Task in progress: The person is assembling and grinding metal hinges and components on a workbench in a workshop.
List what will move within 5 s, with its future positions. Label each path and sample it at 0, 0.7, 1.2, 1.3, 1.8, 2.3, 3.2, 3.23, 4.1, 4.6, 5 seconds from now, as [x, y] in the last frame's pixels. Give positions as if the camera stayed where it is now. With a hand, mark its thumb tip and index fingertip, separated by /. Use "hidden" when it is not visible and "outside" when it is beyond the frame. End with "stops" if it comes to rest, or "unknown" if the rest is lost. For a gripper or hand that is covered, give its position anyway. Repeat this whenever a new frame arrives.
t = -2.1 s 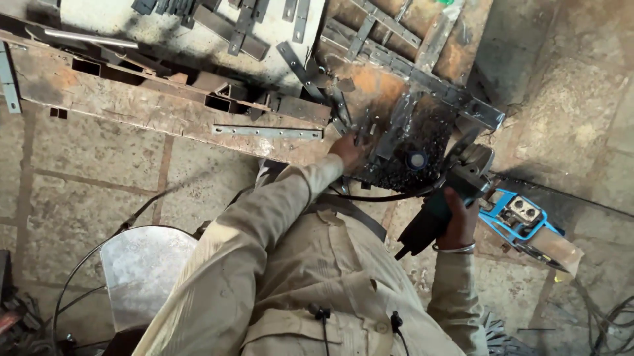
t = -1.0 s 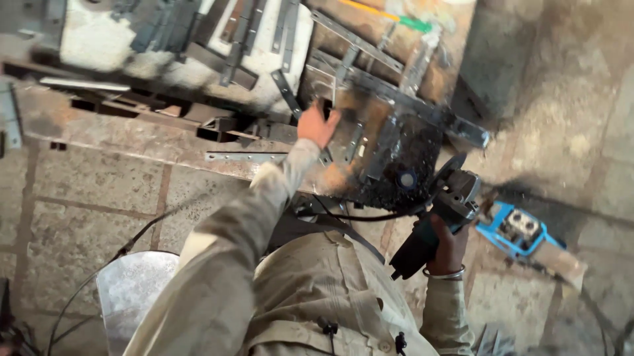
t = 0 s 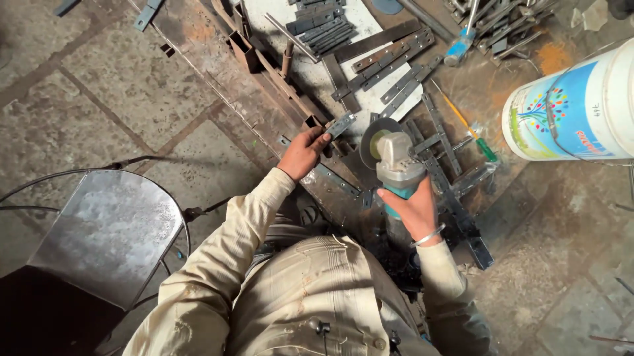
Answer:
teal angle grinder: [398, 178] [388, 173] [405, 182] [402, 180] [391, 161] [390, 171] [395, 177] [395, 178] [397, 179] [388, 164] [385, 166]
left hand: [328, 134]/[330, 142] [330, 135]/[327, 144] [333, 138]/[335, 116] [334, 139]/[336, 116] [331, 142]/[337, 122] stops
right hand: [382, 191]/[403, 165] [372, 191]/[403, 165] [388, 197]/[411, 172] [385, 196]/[410, 169] [376, 182]/[411, 156] [374, 192]/[412, 163] [387, 184]/[386, 170] [388, 184]/[386, 171] [390, 186]/[387, 174] [375, 185]/[409, 158] [373, 188]/[407, 161]

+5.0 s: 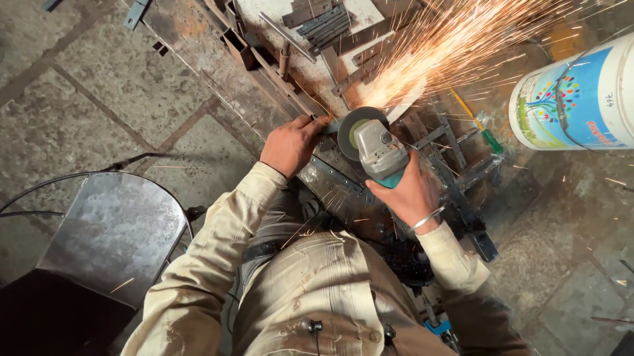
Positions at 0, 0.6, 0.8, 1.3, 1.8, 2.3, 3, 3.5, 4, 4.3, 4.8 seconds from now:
teal angle grinder: [381, 160] [391, 176] [386, 166] [381, 164] [378, 167] [386, 165] [390, 180] [464, 252] [478, 278] [477, 267] [469, 246]
small steel hinge: [332, 127] [337, 126] [337, 126] [334, 125] [333, 126] [336, 123] [328, 121] [371, 171] [403, 197] stops
left hand: [322, 137]/[326, 118] [321, 136]/[325, 118] [322, 137]/[324, 118] [318, 137]/[328, 118] [320, 138]/[328, 118] [323, 138]/[326, 117] [320, 136]/[320, 115] [368, 179]/[371, 184] [407, 206]/[401, 197] [440, 207]/[439, 190] [374, 10]/[369, 4]
right hand: [368, 183]/[404, 154] [376, 199]/[410, 168] [372, 188]/[410, 159] [367, 186]/[405, 162] [367, 191]/[404, 165] [371, 187]/[402, 158] [382, 187]/[380, 166] [460, 245]/[458, 235] [480, 275]/[480, 262] [479, 264]/[475, 252] [475, 241]/[471, 229]

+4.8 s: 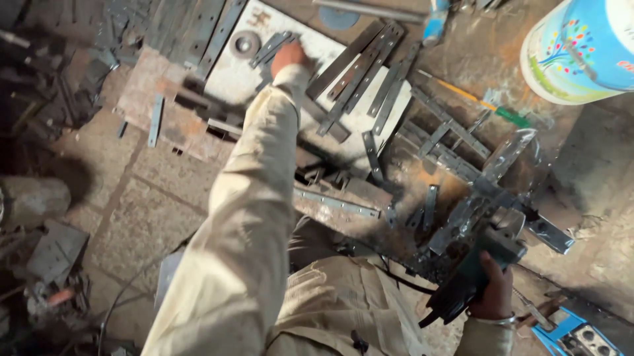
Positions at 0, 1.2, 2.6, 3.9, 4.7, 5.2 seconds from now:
teal angle grinder: [481, 262] [430, 251] [345, 232] [340, 227] [328, 231] [343, 237]
small steel hinge: [293, 44] [301, 62] [280, 190] [278, 189] [277, 194] [270, 189]
left hand: [307, 55]/[301, 52] [303, 70]/[294, 69] [267, 201]/[268, 201] [263, 199]/[270, 196] [267, 201]/[270, 200] [259, 205]/[255, 198]
right hand: [483, 256]/[481, 240] [422, 251]/[428, 231] [331, 253]/[363, 220] [328, 251]/[357, 217] [321, 243]/[323, 221] [334, 253]/[339, 216]

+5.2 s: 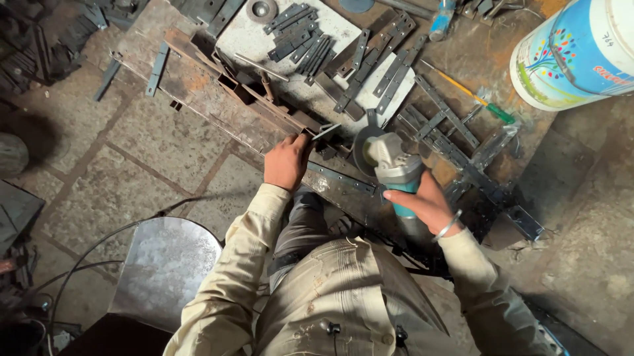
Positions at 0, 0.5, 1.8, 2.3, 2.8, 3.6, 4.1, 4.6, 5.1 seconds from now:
teal angle grinder: [398, 182] [381, 167] [508, 262] [475, 214] [411, 193] [393, 180] [401, 175] [388, 175] [400, 182]
small steel hinge: [326, 132] [325, 127] [438, 188] [343, 195] [335, 137] [335, 134] [338, 134] [336, 137] [338, 140]
left hand: [313, 146]/[307, 139] [311, 140]/[306, 135] [415, 208]/[421, 193] [345, 168]/[352, 176] [330, 146]/[327, 152] [326, 141]/[320, 145] [328, 137]/[326, 143] [325, 138]/[323, 145] [329, 149]/[320, 144]
right hand: [389, 196]/[394, 164] [370, 182]/[389, 150] [511, 257]/[508, 246] [471, 213]/[469, 201] [397, 205]/[408, 179] [379, 198]/[407, 169] [386, 193]/[408, 165] [377, 196]/[405, 164] [390, 197]/[394, 164]

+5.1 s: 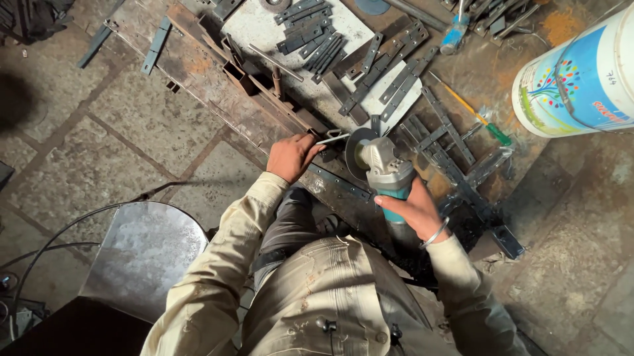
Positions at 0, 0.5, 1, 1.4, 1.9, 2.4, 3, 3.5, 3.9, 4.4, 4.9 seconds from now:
teal angle grinder: [390, 186] [391, 183] [400, 185] [478, 234] [493, 255] [483, 229] [474, 229] [458, 214] [412, 200] [383, 176] [382, 187]
small steel hinge: [333, 139] [330, 142] [327, 145] [390, 197] [423, 194] [423, 194] [423, 194] [423, 194] hidden hidden hidden
small steel hinge: hidden hidden hidden hidden hidden hidden [351, 59] [442, 6] [335, 139] stops
left hand: [323, 147]/[314, 141] [322, 149]/[313, 141] [316, 156]/[312, 158] [381, 208]/[378, 201] [422, 211]/[417, 204] outside [337, 61]/[334, 67] [429, 22]/[429, 25] [321, 146]/[324, 153] [320, 143]/[318, 146] [320, 144]/[317, 148]
right hand: [379, 200]/[386, 168] [384, 191]/[381, 174] [390, 192]/[391, 175] [475, 233]/[470, 223] [498, 253]/[491, 242] [485, 222]/[481, 210] [478, 224]/[479, 218] [455, 212]/[456, 201] [399, 209]/[409, 186] [368, 193]/[399, 165] [367, 204]/[399, 177]

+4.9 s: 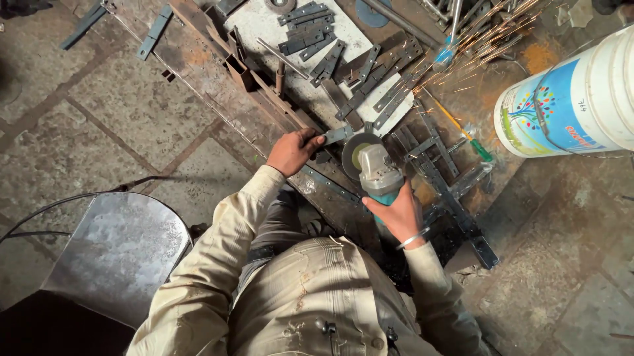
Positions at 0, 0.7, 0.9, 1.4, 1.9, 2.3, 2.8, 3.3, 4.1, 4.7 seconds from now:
teal angle grinder: [380, 183] [387, 180] [378, 168] [379, 184] [385, 187] [386, 182] [391, 181] [403, 208] [399, 194] [482, 274]
small steel hinge: [336, 135] [336, 133] [333, 132] [335, 134] [336, 130] [331, 138] [330, 144] [334, 138] [352, 152] [385, 208]
left hand: [322, 138]/[318, 142] [325, 135]/[317, 140] [325, 136]/[317, 139] [324, 135]/[316, 140] [321, 134]/[321, 150] [320, 141]/[322, 154] [322, 145]/[321, 158] [323, 140]/[320, 153] [335, 160]/[335, 147] [390, 217]/[389, 215]
right hand: [366, 199]/[397, 174] [371, 195]/[396, 171] [363, 184]/[395, 159] [364, 201]/[399, 177] [377, 199]/[381, 176] [383, 193]/[380, 176] [389, 183]/[382, 180] [401, 210]/[396, 201] [386, 214]/[412, 188] [474, 268]/[480, 258]

